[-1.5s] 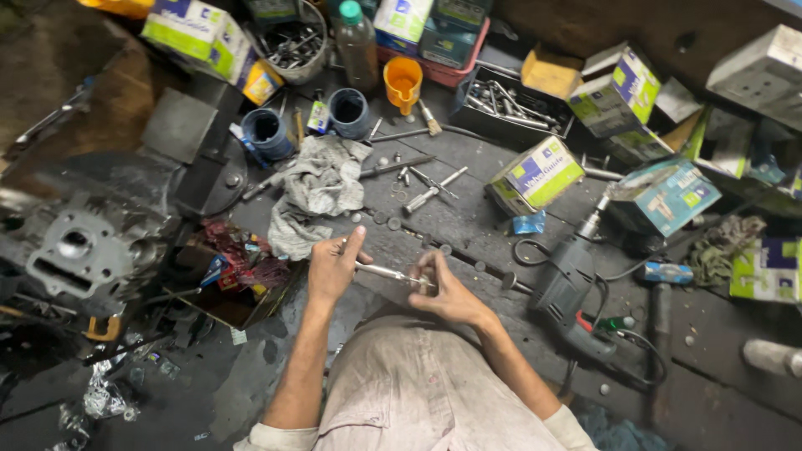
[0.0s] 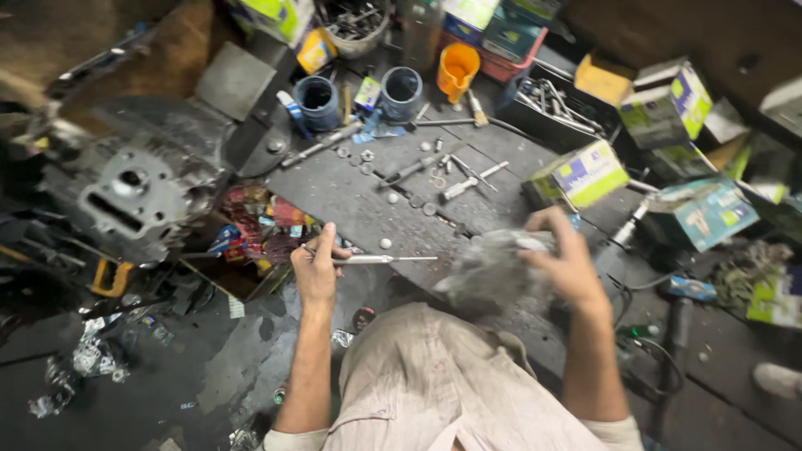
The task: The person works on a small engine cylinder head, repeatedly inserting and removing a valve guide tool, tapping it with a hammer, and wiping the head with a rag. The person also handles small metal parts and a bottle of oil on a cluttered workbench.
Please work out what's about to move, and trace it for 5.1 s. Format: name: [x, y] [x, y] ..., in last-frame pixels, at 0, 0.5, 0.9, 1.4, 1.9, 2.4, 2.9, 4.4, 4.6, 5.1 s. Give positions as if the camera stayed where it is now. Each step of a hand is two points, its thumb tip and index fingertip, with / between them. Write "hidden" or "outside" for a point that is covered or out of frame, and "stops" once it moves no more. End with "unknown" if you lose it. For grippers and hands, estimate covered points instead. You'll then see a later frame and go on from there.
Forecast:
steel T-handle valve tool: [363, 259] [355, 205] [354, 220] [372, 276] [369, 277] [378, 267] [389, 247] [305, 388] [301, 400] [298, 408]
crumpled grey rag: [497, 272] [483, 259] stops
small blue cutter head: hidden hidden hidden hidden hidden [495, 152] [451, 217] [348, 363] [337, 388] [337, 392]
left hand: [326, 227]/[345, 251] [341, 217]/[363, 205] [342, 230]/[360, 219] [362, 277]/[384, 270] [357, 285]/[376, 281] [370, 277]/[373, 267] [378, 256]/[379, 242] [279, 375]/[303, 377] [263, 385]/[295, 389] [261, 389]/[296, 395]
right hand: [524, 255]/[532, 231] [518, 234]/[516, 223] [592, 86]/[615, 56] [536, 98]/[536, 93] [523, 81]/[533, 62] [498, 158]/[507, 147] [450, 227]/[450, 207] [356, 329]/[361, 366] [345, 362]/[361, 401] [353, 365]/[352, 397]

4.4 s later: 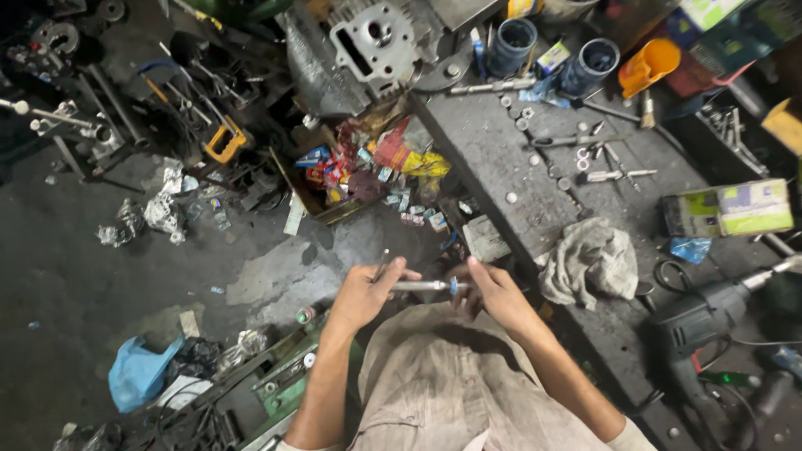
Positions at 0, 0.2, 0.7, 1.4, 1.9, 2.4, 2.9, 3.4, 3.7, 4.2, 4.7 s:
steel T-handle valve tool: [416, 287] [407, 296] [401, 302] [425, 240] [470, 174] [479, 149] [488, 151] [450, 129] [466, 40] [397, 33] [380, 36]
small blue cutter head: [454, 287] [444, 299] [438, 304] [463, 243] [508, 174] [516, 141] [525, 147] [490, 120] outside outside outside
left hand: [402, 264]/[413, 279] [385, 266]/[402, 287] [382, 269]/[399, 293] [406, 202]/[421, 234] [453, 140]/[461, 168] [460, 119]/[470, 146] [470, 120]/[478, 150] [421, 95]/[442, 132] [448, 97]/[450, 32] [289, 9]/outside [304, 24]/[299, 19]
right hand: [475, 259]/[463, 295] [459, 281]/[464, 318] [459, 289]/[448, 315] [478, 231]/[481, 273] [513, 169]/[517, 204] [516, 139]/[541, 177] [526, 142]/[533, 179] [534, 107]/[490, 152] [439, 82]/[456, 48] [398, 53]/[392, 26] [395, 54]/[382, 32]

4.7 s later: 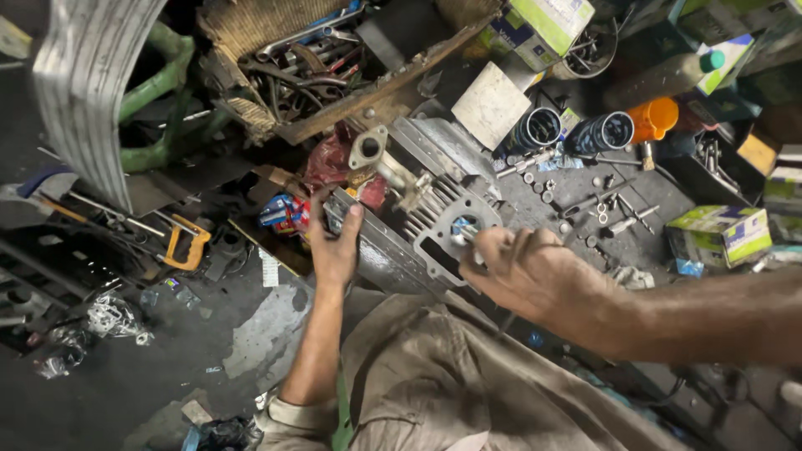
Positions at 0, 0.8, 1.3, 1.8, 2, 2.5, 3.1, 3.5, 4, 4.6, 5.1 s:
steel T-handle valve tool: [494, 251] [533, 268] [535, 270] [551, 276] [550, 275] [549, 276] [570, 281] [564, 286] [556, 280] [576, 291] [560, 274]
small blue cutter head: [461, 229] [493, 244] [494, 244] [503, 248] [507, 248] [507, 248] [515, 254] [521, 258] [520, 257] [533, 268] [522, 254]
left hand: [357, 207]/[337, 187] [407, 263]/[394, 240] [498, 375]/[478, 327] [642, 206]/[587, 207] [707, 203]/[635, 174] [506, 366]/[484, 331] [672, 254]/[625, 239] [560, 351]/[528, 366] [543, 350]/[529, 310] [609, 317]/[570, 322] [556, 373]/[524, 309]
right hand: [512, 264]/[487, 237] [640, 249]/[630, 195] [536, 290]/[534, 247] [566, 271]/[537, 272] [604, 267]/[559, 250] [584, 292]/[544, 241] [584, 285]/[553, 273] [639, 304]/[609, 258] [584, 318]/[570, 273] [673, 307]/[711, 243] [592, 302]/[564, 253]

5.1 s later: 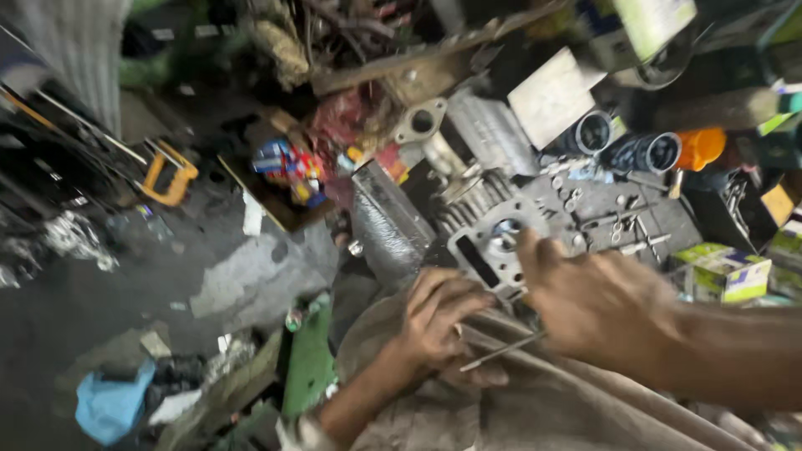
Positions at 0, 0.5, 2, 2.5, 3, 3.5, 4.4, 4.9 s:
steel T-handle valve tool: [541, 261] [555, 261] [558, 275] stops
steel vise handle: [356, 248] hidden [386, 291] [384, 289] [368, 258] [360, 250] [340, 234] [335, 202]
left hand: [511, 365]/[493, 291] [657, 238]/[657, 181] [402, 292]/[400, 285] [416, 304]/[417, 316] [412, 301]/[383, 271] [378, 249]/[386, 240] [315, 239]/[325, 203] [256, 175]/[269, 129]
right hand: [566, 297]/[548, 240] [539, 249]/[512, 252] [502, 233]/[473, 213] [509, 250]/[472, 218] [502, 247]/[473, 219] [495, 235]/[460, 209] [502, 228]/[494, 240] [503, 240]/[487, 233]

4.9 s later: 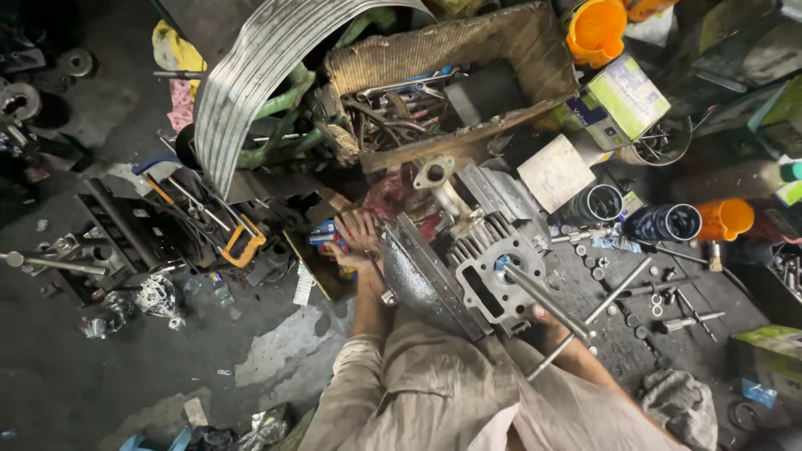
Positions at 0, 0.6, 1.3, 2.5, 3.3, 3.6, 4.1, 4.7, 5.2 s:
steel T-handle valve tool: [549, 302] [549, 302] [550, 309] [550, 306] [552, 304] [546, 304] [581, 328] [549, 302] [553, 298]
small blue cutter head: [504, 264] [504, 264] [514, 272] [512, 272] [509, 268] [508, 269] [533, 286] [507, 268] [513, 266]
steel vise handle: [375, 268] [381, 279] [393, 301] stops
left hand: [311, 238]/[325, 203] [397, 272]/[426, 301] [503, 395]/[470, 312] [524, 429]/[502, 363] [581, 358]/[490, 366] [492, 415]/[472, 346] [681, 242]/[642, 223] [523, 392]/[494, 403] [559, 370]/[546, 360]
right hand: [533, 306]/[518, 301] [657, 282]/[649, 269] [577, 351]/[562, 283] [565, 332]/[538, 271] [665, 322]/[696, 255] [554, 325]/[544, 271] [568, 327]/[551, 311] [596, 338]/[551, 274] [583, 318]/[534, 261]

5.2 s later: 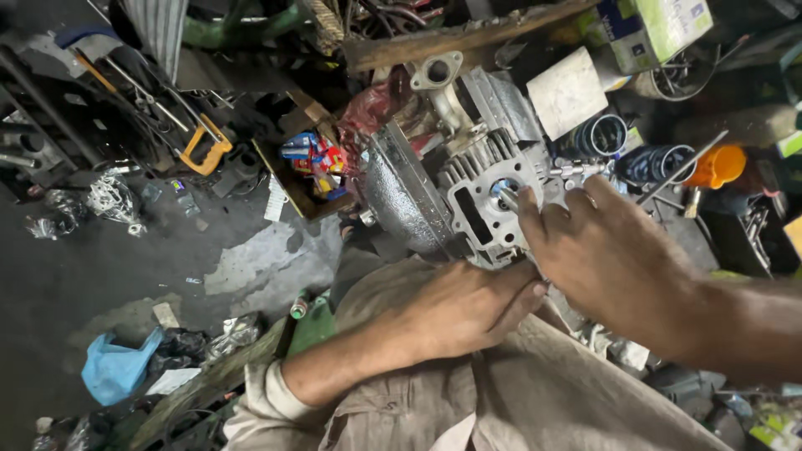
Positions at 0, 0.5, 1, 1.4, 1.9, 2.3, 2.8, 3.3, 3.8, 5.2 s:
steel T-handle valve tool: [539, 225] [544, 236] [558, 258] [531, 232] [547, 248] [554, 243] [534, 227] [590, 264] [535, 231] [727, 312]
small blue cutter head: [501, 189] [508, 201] [502, 195] [496, 191] [515, 211] [509, 199] [497, 191] [496, 191] [495, 191] [733, 250]
left hand: [531, 297]/[518, 286] [481, 340]/[468, 281] [664, 258]/[632, 223] [532, 297]/[502, 303] [493, 307]/[494, 261] [688, 205]/[645, 164] [472, 326]/[464, 311] [706, 191]/[678, 163] [510, 309]/[484, 313] [352, 174]/[345, 158]
right hand: [564, 247]/[526, 184] [551, 277]/[554, 216] [559, 259]/[532, 234] [647, 267]/[653, 210] [561, 284]/[562, 239] [587, 260]/[556, 236] [549, 251]/[528, 188] [570, 254]/[558, 247] [627, 260]/[646, 202] [751, 369]/[724, 354]

